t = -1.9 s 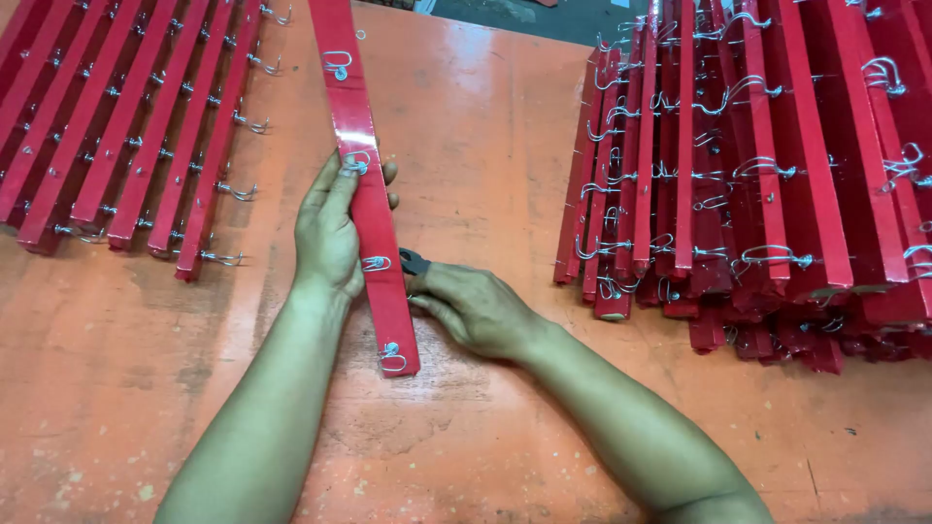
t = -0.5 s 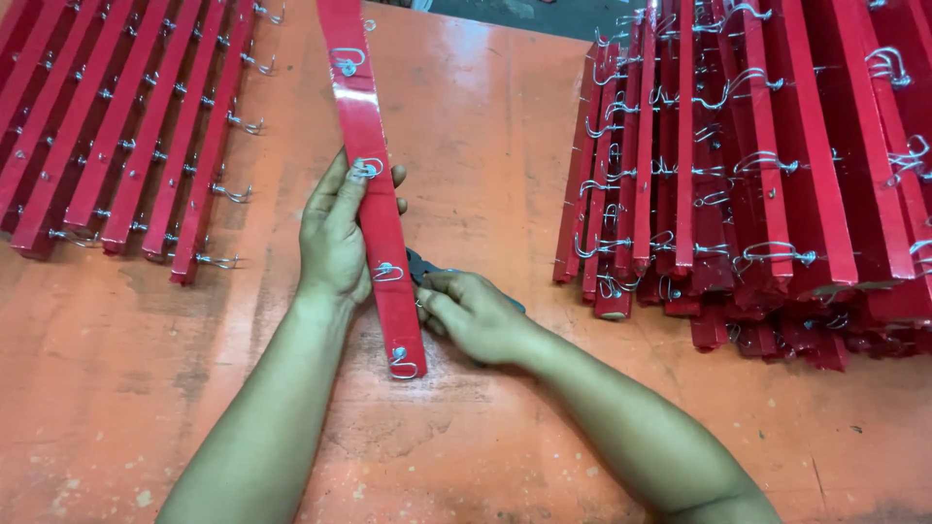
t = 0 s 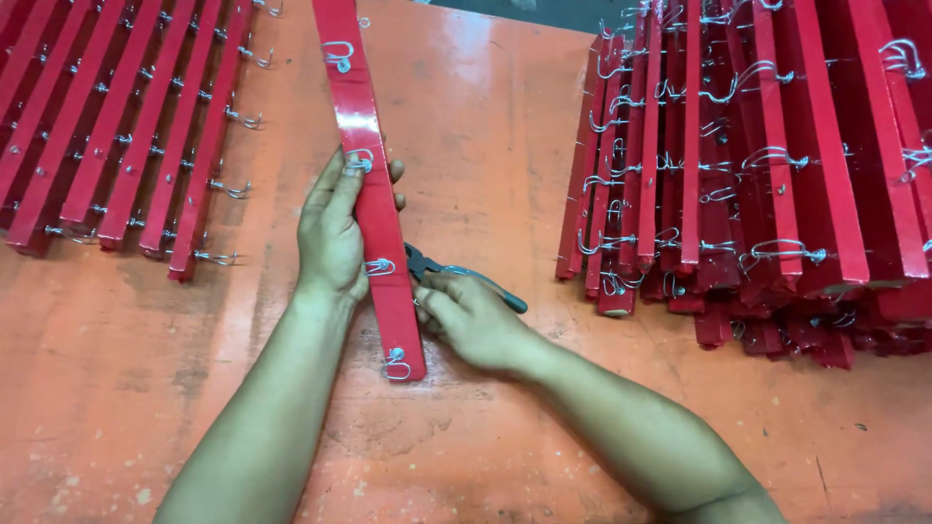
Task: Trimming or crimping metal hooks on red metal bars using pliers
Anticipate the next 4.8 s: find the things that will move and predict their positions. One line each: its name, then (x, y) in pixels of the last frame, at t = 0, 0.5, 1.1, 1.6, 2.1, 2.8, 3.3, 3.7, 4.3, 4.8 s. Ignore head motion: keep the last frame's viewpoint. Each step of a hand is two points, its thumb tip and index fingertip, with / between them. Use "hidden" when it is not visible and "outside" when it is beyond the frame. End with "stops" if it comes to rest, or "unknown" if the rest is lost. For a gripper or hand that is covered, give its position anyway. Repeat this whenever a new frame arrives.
red bar with metal hooks: (366, 164) (365, 166) (364, 165) (373, 169) (360, 165) (359, 165) (352, 164) (356, 163) (339, 159) (226, 186)
left hand: (358, 170)/(358, 142) (354, 169)/(358, 144) (355, 173)/(359, 146) (366, 168)/(360, 132) (351, 170)/(355, 143) (350, 163)/(351, 135) (343, 160)/(342, 130) (349, 160)/(345, 128) (323, 161)/(312, 124) (342, 211)/(315, 169)
right hand: (417, 295)/(415, 317) (412, 308)/(417, 307) (417, 306)/(408, 301) (420, 299)/(419, 322) (425, 311)/(406, 299) (422, 300)/(422, 313) (417, 294)/(412, 297) (416, 292)/(420, 297) (411, 285)/(415, 268) (476, 209)/(469, 173)

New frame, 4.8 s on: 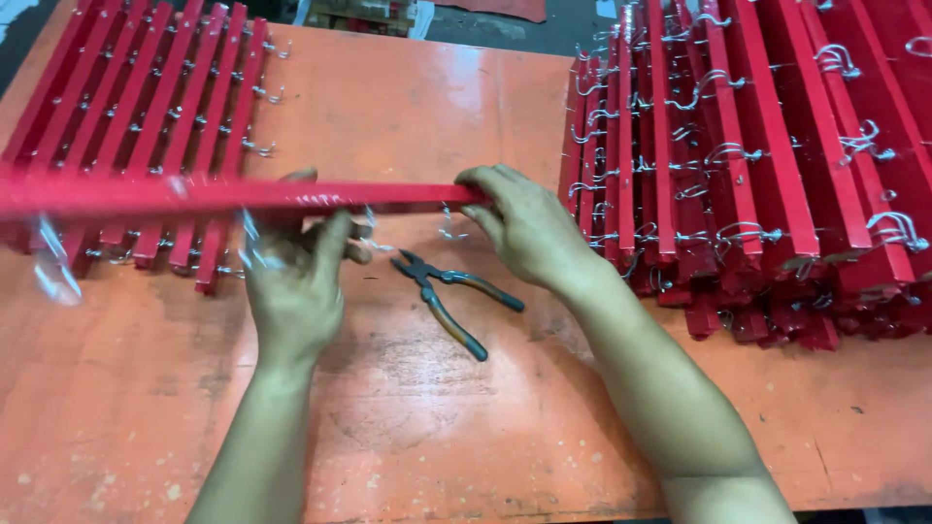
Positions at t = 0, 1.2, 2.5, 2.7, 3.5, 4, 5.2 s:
red bar with metal hooks: (250, 196) (393, 192) (268, 127) stops
dark-handled pliers: (441, 288) (441, 288) (441, 288) (441, 288) hidden hidden (464, 292)
left hand: (349, 214)/(325, 179) (312, 262)/(326, 237) (241, 266)/(230, 216) (232, 262)/(213, 211) (245, 259)/(215, 220) (247, 264)/(225, 226) (461, 300)/(467, 270)
right hand: (467, 211)/(459, 179) (387, 157)/(398, 181) (254, 111)/(280, 119) (255, 115)/(282, 115) (242, 142)/(271, 123) (255, 160)/(274, 131) (468, 313)/(490, 300)

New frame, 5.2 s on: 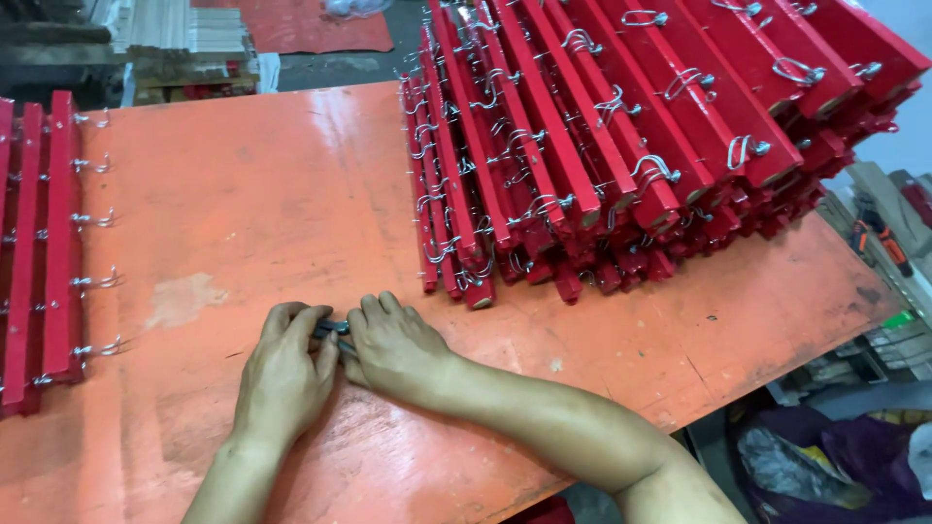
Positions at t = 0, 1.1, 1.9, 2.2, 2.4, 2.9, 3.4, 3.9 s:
dark-handled pliers: (335, 333) (594, 148) outside outside outside (559, 139) (419, 253) (387, 290)
red bar with metal hooks: hidden hidden outside outside outside (505, 94) (389, 341) (373, 377)
left hand: (327, 343)/(328, 312) (512, 66)/(538, 59) (727, 2)/outside outside outside (501, 84)/(508, 81) (372, 351)/(394, 325) (280, 321)/(299, 304)
right hand: (340, 354)/(361, 333) (609, 185)/(616, 162) outside outside outside (538, 194)/(544, 184) (384, 252)/(369, 278) (354, 299)/(353, 323)

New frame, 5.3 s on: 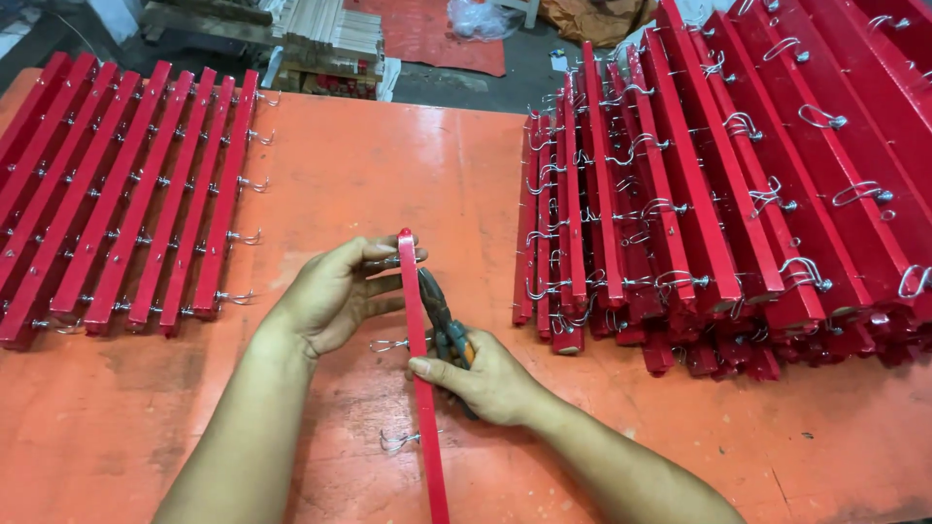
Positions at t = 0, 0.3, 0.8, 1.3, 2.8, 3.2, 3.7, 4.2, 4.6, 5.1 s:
dark-handled pliers: (447, 332) (437, 333) (437, 321) (471, 299) (423, 339) (434, 341) (441, 334) (471, 331) (484, 351) (484, 360)
red bar with metal hooks: (427, 425) (417, 431) (402, 433) (397, 445) (402, 441) (419, 425) (418, 421) (408, 427) (408, 440) (411, 444)
left hand: (386, 254)/(410, 241) (392, 272)/(406, 239) (389, 271)/(389, 244) (394, 291)/(389, 245) (399, 287)/(388, 252) (403, 259)/(355, 224) (424, 336)/(413, 299) (410, 346)/(403, 312) (422, 365)/(411, 324) (424, 371)/(412, 327)
right hand: (413, 364)/(424, 360) (407, 368)/(414, 358) (433, 364)/(440, 344) (481, 308)/(460, 309) (426, 316)/(414, 357) (410, 380)/(416, 366) (414, 384)/(416, 351) (466, 341)/(462, 357) (495, 364)/(484, 362) (490, 369)/(481, 381)

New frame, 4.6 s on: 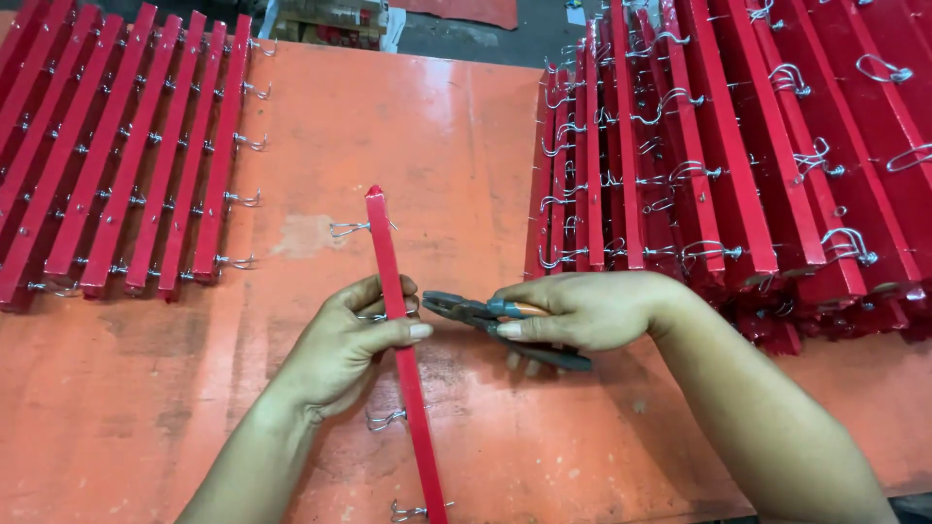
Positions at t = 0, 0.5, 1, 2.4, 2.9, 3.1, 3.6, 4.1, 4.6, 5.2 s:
dark-handled pliers: (495, 319) (495, 328) (480, 339) (486, 274) (461, 287) (454, 296) (444, 298) (496, 327) (503, 323) (479, 341)
red bar with metal hooks: (415, 408) (418, 411) (413, 406) (443, 274) (417, 292) (412, 307) (409, 312) (402, 317) (413, 317) (395, 313)
left hand: (430, 332)/(418, 289) (431, 338)/(419, 292) (418, 330)/(409, 298) (457, 320)/(437, 235) (443, 322)/(430, 263) (443, 327)/(427, 278) (451, 328)/(427, 280) (438, 344)/(414, 290) (446, 349)/(426, 289) (427, 331)/(405, 284)
right hand: (507, 333)/(494, 330) (502, 338)/(491, 350) (474, 320)/(514, 369) (437, 333)/(444, 293) (426, 359)/(429, 305) (415, 376)/(420, 324) (409, 378)/(412, 330) (513, 339)/(519, 354) (522, 336)/(522, 353) (479, 313)/(498, 374)

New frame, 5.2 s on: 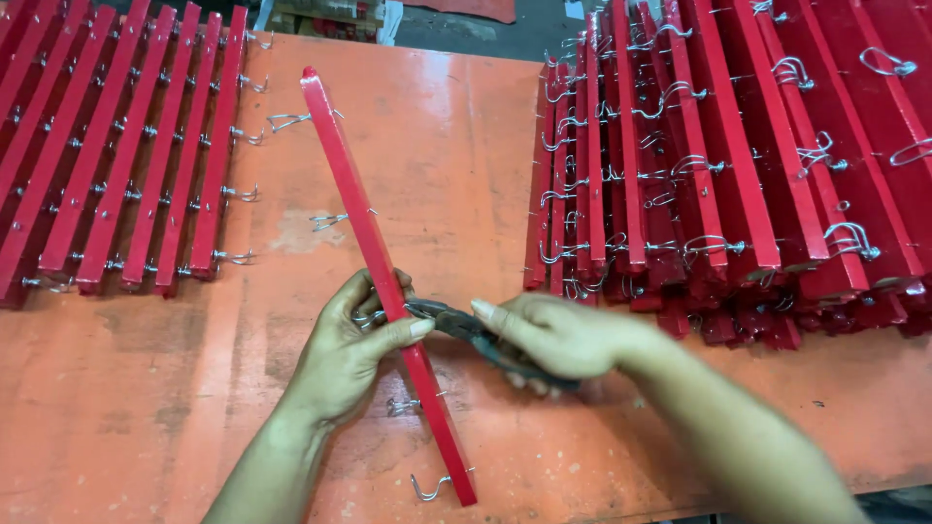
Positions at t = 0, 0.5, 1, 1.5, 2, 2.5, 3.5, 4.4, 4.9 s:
dark-handled pliers: (481, 338) (465, 350) (475, 289) (495, 226) (495, 227) (462, 279) (433, 317) (432, 318) (480, 319)
red bar with metal hooks: (396, 310) (394, 301) (407, 282) (429, 270) (455, 284) (443, 350) (418, 387) (418, 398) (411, 403)
left hand: (429, 328)/(406, 281) (424, 306)/(402, 267) (424, 271)/(408, 263) (414, 313)/(424, 312) (457, 384)/(476, 359) (408, 269)/(399, 247) (327, 225)/(401, 226) (393, 261)/(398, 245) (393, 269)/(398, 251)
right hand: (481, 310)/(500, 371) (453, 358)/(455, 380) (434, 365)/(437, 280) (474, 280)/(461, 285) (470, 218)/(463, 229) (430, 291)/(444, 296) (409, 352)/(422, 341) (412, 368)/(425, 356) (482, 326)/(470, 340)

